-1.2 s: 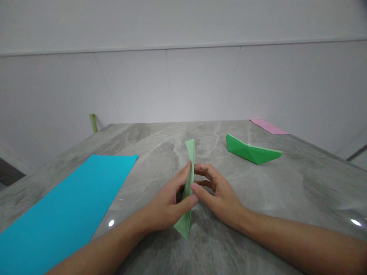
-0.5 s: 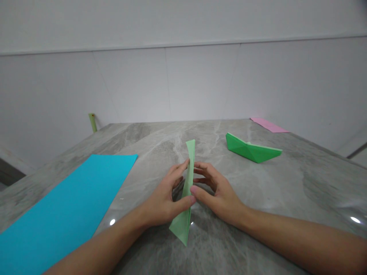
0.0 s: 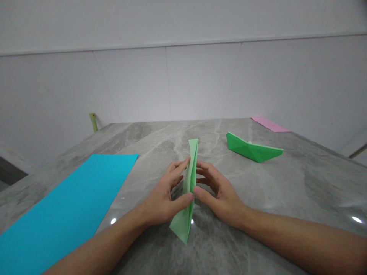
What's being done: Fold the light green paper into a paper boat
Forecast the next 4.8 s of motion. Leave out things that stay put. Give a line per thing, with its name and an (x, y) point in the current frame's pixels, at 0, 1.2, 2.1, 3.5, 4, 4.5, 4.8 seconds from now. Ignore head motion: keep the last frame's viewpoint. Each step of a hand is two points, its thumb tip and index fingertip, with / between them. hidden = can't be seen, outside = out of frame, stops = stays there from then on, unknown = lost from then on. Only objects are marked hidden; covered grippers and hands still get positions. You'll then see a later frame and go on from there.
light green paper: (188, 190) (203, 193) (209, 193) (201, 183) (191, 190) (193, 184) (192, 186)
left hand: (194, 195)/(192, 159) (181, 179)/(188, 167) (183, 182)/(188, 179) (181, 183)/(189, 164) (184, 184)/(190, 167) (184, 174)/(186, 162) (187, 184)/(188, 163)
right hand: (195, 189)/(192, 164) (198, 180)/(194, 176) (198, 181)/(197, 180) (201, 174)/(199, 181) (200, 180)/(197, 187) (197, 174)/(191, 177) (198, 180)/(195, 184)

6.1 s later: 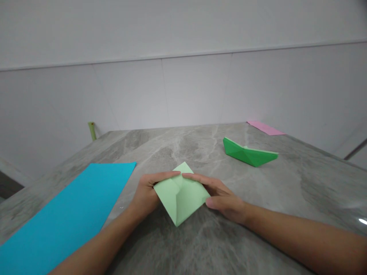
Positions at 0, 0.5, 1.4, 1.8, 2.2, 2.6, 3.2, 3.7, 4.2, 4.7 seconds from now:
light green paper: (182, 194) (191, 215) (195, 221) (194, 215) (192, 214) (193, 211) (185, 197) (184, 197) (187, 199) (187, 200)
left hand: (176, 186)/(180, 176) (183, 198)/(193, 194) (184, 203)/(199, 206) (180, 199)/(195, 199) (180, 197)/(194, 198) (177, 200)/(194, 195) (171, 190)/(179, 185) (174, 190)/(177, 186) (175, 196)/(179, 189) (176, 197)/(181, 188)
right hand: (206, 202)/(185, 177) (193, 187)/(186, 185) (194, 179)/(195, 184) (194, 179)/(194, 187) (192, 186)/(191, 187) (192, 186)/(192, 187) (205, 175)/(196, 165) (197, 195)/(186, 190) (196, 201)/(184, 200) (193, 204)/(189, 206)

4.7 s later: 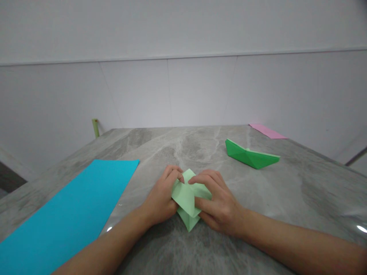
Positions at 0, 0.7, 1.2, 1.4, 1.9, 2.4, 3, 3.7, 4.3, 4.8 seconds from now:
light green paper: (190, 199) (193, 190) (195, 190) (196, 189) (204, 197) (191, 189) (192, 201) (194, 207) (195, 212) (195, 212)
left hand: (180, 195)/(185, 186) (177, 181)/(179, 183) (179, 182)/(180, 189) (180, 183)/(182, 187) (184, 195)/(194, 184) (179, 175)/(180, 180) (185, 187)/(184, 190) (188, 189)/(188, 193) (190, 195)/(190, 198) (190, 195)/(190, 197)
right hand: (197, 202)/(193, 204) (204, 189)/(200, 194) (196, 192)/(198, 195) (198, 193)/(199, 198) (202, 171)/(198, 179) (203, 183)/(196, 176) (198, 184)/(196, 189) (194, 187)/(194, 193) (193, 191)/(196, 195) (192, 190)/(196, 195)

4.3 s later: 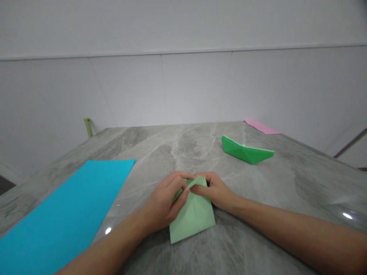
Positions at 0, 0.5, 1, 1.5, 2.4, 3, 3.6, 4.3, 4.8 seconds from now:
light green paper: (192, 210) (192, 210) (192, 207) (188, 186) (188, 180) (185, 187) (180, 198) (186, 197) (184, 194)
left hand: (186, 193)/(187, 196) (186, 192)/(187, 195) (186, 191)/(187, 191) (183, 173)/(187, 178) (189, 187)/(191, 181) (177, 169)/(178, 186) (173, 169)/(171, 182) (191, 201)/(188, 178) (190, 199)/(185, 176)
right hand: (190, 189)/(193, 193) (189, 188)/(193, 193) (192, 181)/(197, 190) (196, 174)/(191, 178) (200, 167)/(196, 171) (195, 178)/(190, 178) (191, 181)/(200, 194) (191, 200)/(185, 180) (192, 216)/(190, 191)

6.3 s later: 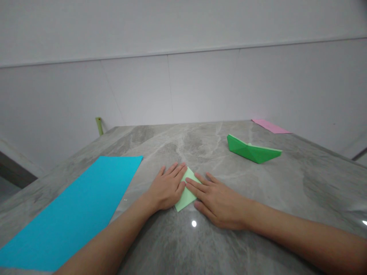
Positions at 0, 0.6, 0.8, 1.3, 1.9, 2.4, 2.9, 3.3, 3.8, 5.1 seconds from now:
light green paper: (184, 189) (182, 188) (182, 188) (182, 188) (183, 189) (184, 188) (184, 187) (185, 187) (191, 188) (191, 193)
left hand: (185, 181)/(188, 168) (167, 175)/(164, 162) (166, 174)/(164, 161) (164, 175)/(165, 162) (182, 183)/(184, 169) (181, 201)/(181, 169) (189, 201)/(191, 177) (192, 199)/(190, 173) (181, 194)/(195, 185) (194, 196)/(188, 174)
right hand: (197, 204)/(184, 185) (197, 206)/(185, 185) (197, 205)/(185, 185) (197, 205)/(184, 185) (197, 206)/(184, 186) (197, 207)/(184, 186) (196, 206)/(182, 184) (197, 215)/(187, 201) (206, 211)/(211, 219) (190, 179)/(186, 170)

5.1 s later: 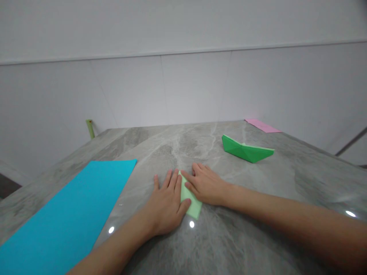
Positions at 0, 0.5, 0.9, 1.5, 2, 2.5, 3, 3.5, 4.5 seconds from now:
light green paper: (186, 195) (185, 194) (186, 193) (188, 192) (185, 191) (185, 188) (192, 195) (193, 197) (190, 187)
left hand: (189, 198)/(182, 175) (190, 198)/(182, 174) (190, 201)/(183, 174) (180, 191)/(185, 173) (172, 190)/(182, 185) (162, 195)/(187, 195) (177, 209)/(190, 201) (184, 207)/(187, 210) (185, 188)/(186, 179)
right hand: (184, 180)/(181, 171) (181, 181)/(180, 173) (197, 187)/(190, 177) (205, 186)/(199, 179) (192, 222)/(187, 207) (193, 195)/(193, 199) (195, 180)/(197, 192) (194, 183)/(196, 191) (197, 185)/(191, 185)

